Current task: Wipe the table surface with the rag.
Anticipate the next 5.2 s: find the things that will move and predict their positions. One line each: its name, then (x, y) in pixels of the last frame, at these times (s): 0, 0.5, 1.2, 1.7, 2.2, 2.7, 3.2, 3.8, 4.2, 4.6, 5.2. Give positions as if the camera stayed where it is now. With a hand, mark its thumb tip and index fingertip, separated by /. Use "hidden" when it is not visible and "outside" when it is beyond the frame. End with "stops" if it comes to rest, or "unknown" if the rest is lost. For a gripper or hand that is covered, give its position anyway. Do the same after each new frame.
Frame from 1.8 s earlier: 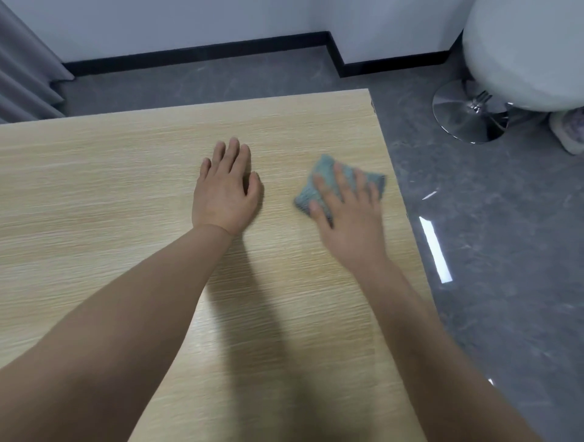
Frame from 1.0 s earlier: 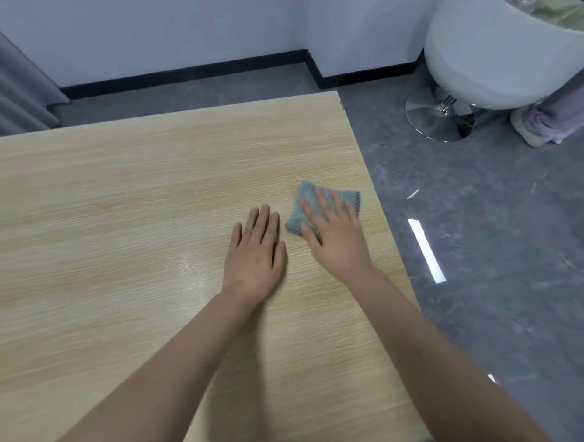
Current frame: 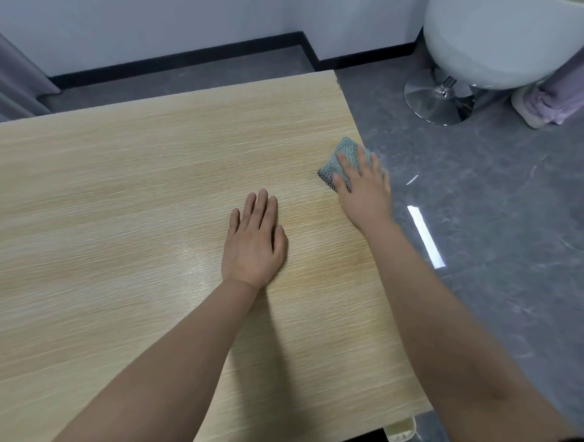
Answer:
blue-green folded rag: (349, 166) (332, 230) (344, 236) (315, 268) (355, 241) (382, 238) (372, 276) (360, 302) (348, 328) (398, 292) (407, 318)
left hand: (278, 225)/(270, 193) (276, 224)/(270, 195) (273, 293)/(265, 252) (266, 304)/(263, 261) (265, 309)/(261, 267) (263, 314)/(260, 273) (261, 322)/(259, 282) (261, 329)/(257, 288) (261, 330)/(257, 289) (267, 335)/(257, 290) (262, 369)/(257, 303)
right hand: (337, 174)/(341, 152) (323, 245)/(313, 219) (336, 247)/(328, 218) (310, 277)/(293, 246) (354, 257)/(339, 220) (391, 257)/(384, 221) (366, 286)/(354, 255) (351, 315)/(340, 280) (339, 352)/(321, 310) (391, 305)/(389, 274) (397, 332)/(398, 298)

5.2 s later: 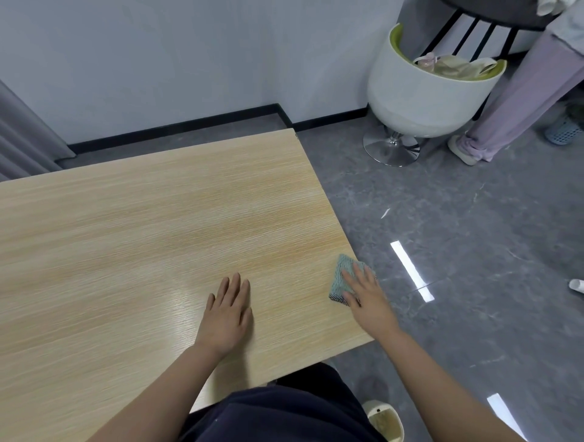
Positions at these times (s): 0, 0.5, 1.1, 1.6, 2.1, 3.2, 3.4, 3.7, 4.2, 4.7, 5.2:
blue-green folded rag: (349, 280) (339, 305) (328, 326) (318, 348) (349, 343) (339, 327) (263, 355) (333, 323) (244, 346) (243, 303) (311, 270)
left hand: (248, 307)/(244, 276) (246, 316)/(242, 282) (253, 353)/(241, 319) (252, 372)/(240, 338) (252, 372)/(241, 339) (229, 386)/(223, 351) (229, 388)/(223, 352) (227, 386)/(217, 350) (185, 362)/(184, 326) (187, 345)/(195, 310) (187, 344)/(193, 308)
right hand: (344, 290)/(343, 268) (331, 318)/(326, 290) (321, 338)/(311, 312) (324, 361)/(299, 337) (344, 353)/(338, 324) (326, 335)/(323, 306) (251, 369)/(239, 341) (321, 330)/(316, 304) (220, 367)/(224, 329) (226, 315)/(223, 286) (292, 274)/(298, 253)

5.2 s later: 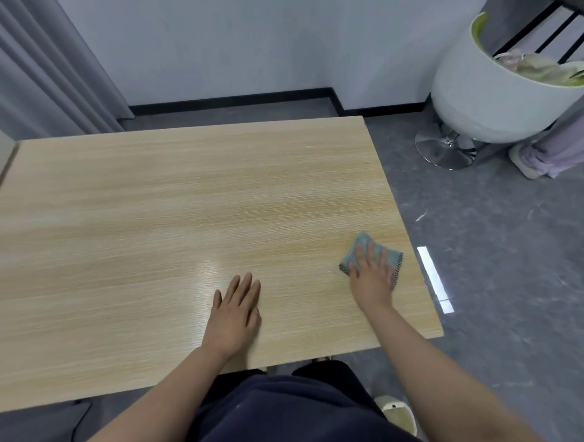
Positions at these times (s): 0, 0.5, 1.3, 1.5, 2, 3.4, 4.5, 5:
blue-green folded rag: (371, 261) (361, 246) (356, 230) (290, 237) (311, 226) (295, 190) (299, 176) (341, 161)
left hand: (255, 308)/(257, 277) (255, 290)/(256, 273) (265, 257)/(266, 235) (265, 259)/(265, 235) (266, 257)/(266, 237) (271, 202)/(267, 184) (272, 200)/(268, 185) (268, 189)/(264, 181)
right hand: (352, 262)/(359, 242) (346, 251)/(351, 229) (339, 231)/(345, 212) (275, 247)/(269, 227) (296, 234)/(295, 213) (281, 199)/(277, 181) (285, 184)/(284, 166) (323, 165)/(334, 152)

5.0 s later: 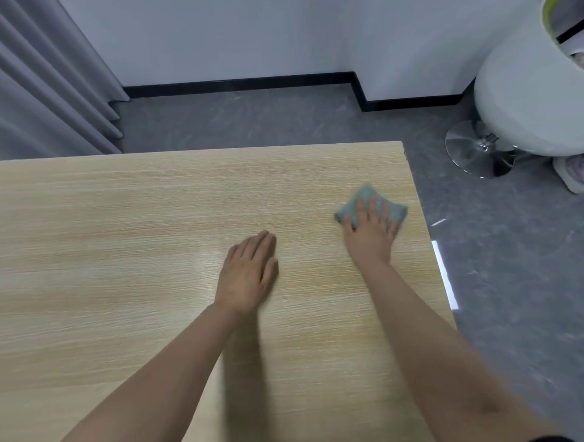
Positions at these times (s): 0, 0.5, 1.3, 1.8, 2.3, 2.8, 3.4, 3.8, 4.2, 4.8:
blue-green folded rag: (371, 211) (376, 195) (340, 189) (372, 179) (375, 171) (329, 163) (328, 155) (318, 152) (363, 158) (326, 159)
left hand: (274, 257)/(270, 235) (269, 221)/(267, 197) (268, 222)/(266, 199) (268, 223)/(267, 198) (268, 220)/(268, 199) (252, 196)/(249, 173) (252, 197)/(249, 174) (253, 197)/(249, 174) (252, 196)/(249, 173) (206, 197)/(201, 173)
right hand: (347, 216)/(362, 195) (353, 199)/(367, 181) (322, 194)/(329, 174) (353, 183)/(360, 166) (357, 174)/(366, 158) (313, 169)/(316, 150) (312, 160)/(315, 141) (301, 157)/(306, 138) (344, 161)/(354, 144) (309, 164)/(317, 144)

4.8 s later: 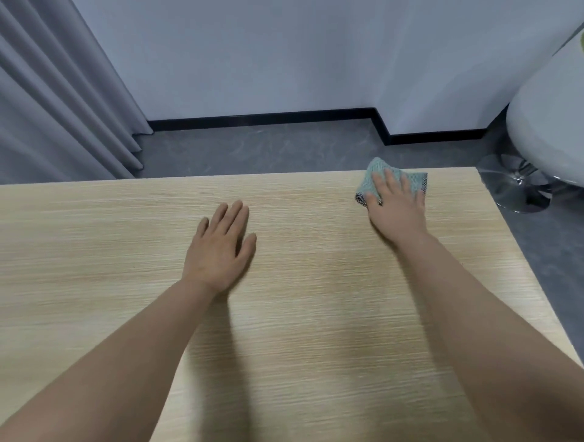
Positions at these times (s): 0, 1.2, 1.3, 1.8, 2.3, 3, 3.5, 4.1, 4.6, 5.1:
blue-green folded rag: (391, 186) (312, 188) (356, 188) (304, 205) (287, 219) (301, 231) (293, 270) (298, 283) (357, 275) (375, 278)
left hand: (251, 230)/(243, 201) (251, 231)/(244, 200) (250, 231)/(243, 201) (250, 231)/(243, 201) (251, 232)/(243, 201) (248, 231)/(243, 203) (246, 296)/(242, 259) stops
right hand: (371, 191)/(378, 169) (289, 194)/(292, 172) (333, 192)/(341, 171) (283, 216)/(282, 191) (266, 233)/(261, 206) (280, 243)/(277, 214) (263, 284)/(265, 247) (270, 295)/(271, 260) (329, 282)/(335, 252) (345, 283)/(353, 254)

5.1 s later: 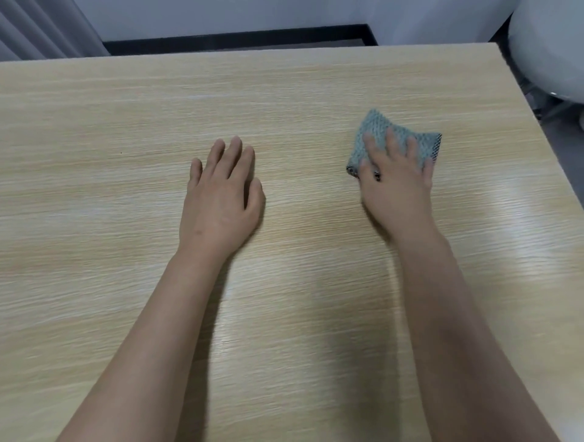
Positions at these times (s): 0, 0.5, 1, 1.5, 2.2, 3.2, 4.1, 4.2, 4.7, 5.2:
blue-green folded rag: (393, 151) (418, 161) (366, 199) (322, 246) (390, 254) (322, 327) (375, 355) (432, 326) (357, 413) outside
left hand: (253, 177)/(245, 141) (251, 176)/(246, 144) (264, 225)/(259, 187) (270, 253)/(259, 212) (270, 253)/(258, 210) (241, 424)/(248, 329) (245, 431)/(238, 367) (244, 432)/(239, 368) outside/(236, 392) outside/(225, 437)
right hand: (362, 159)/(367, 131) (383, 168)/(391, 143) (332, 220)/(337, 180) (300, 279)/(293, 236) (361, 279)/(358, 233) (300, 355)/(281, 305) (359, 385)/(335, 333) (408, 349)/(394, 299) outside/(321, 388) outside

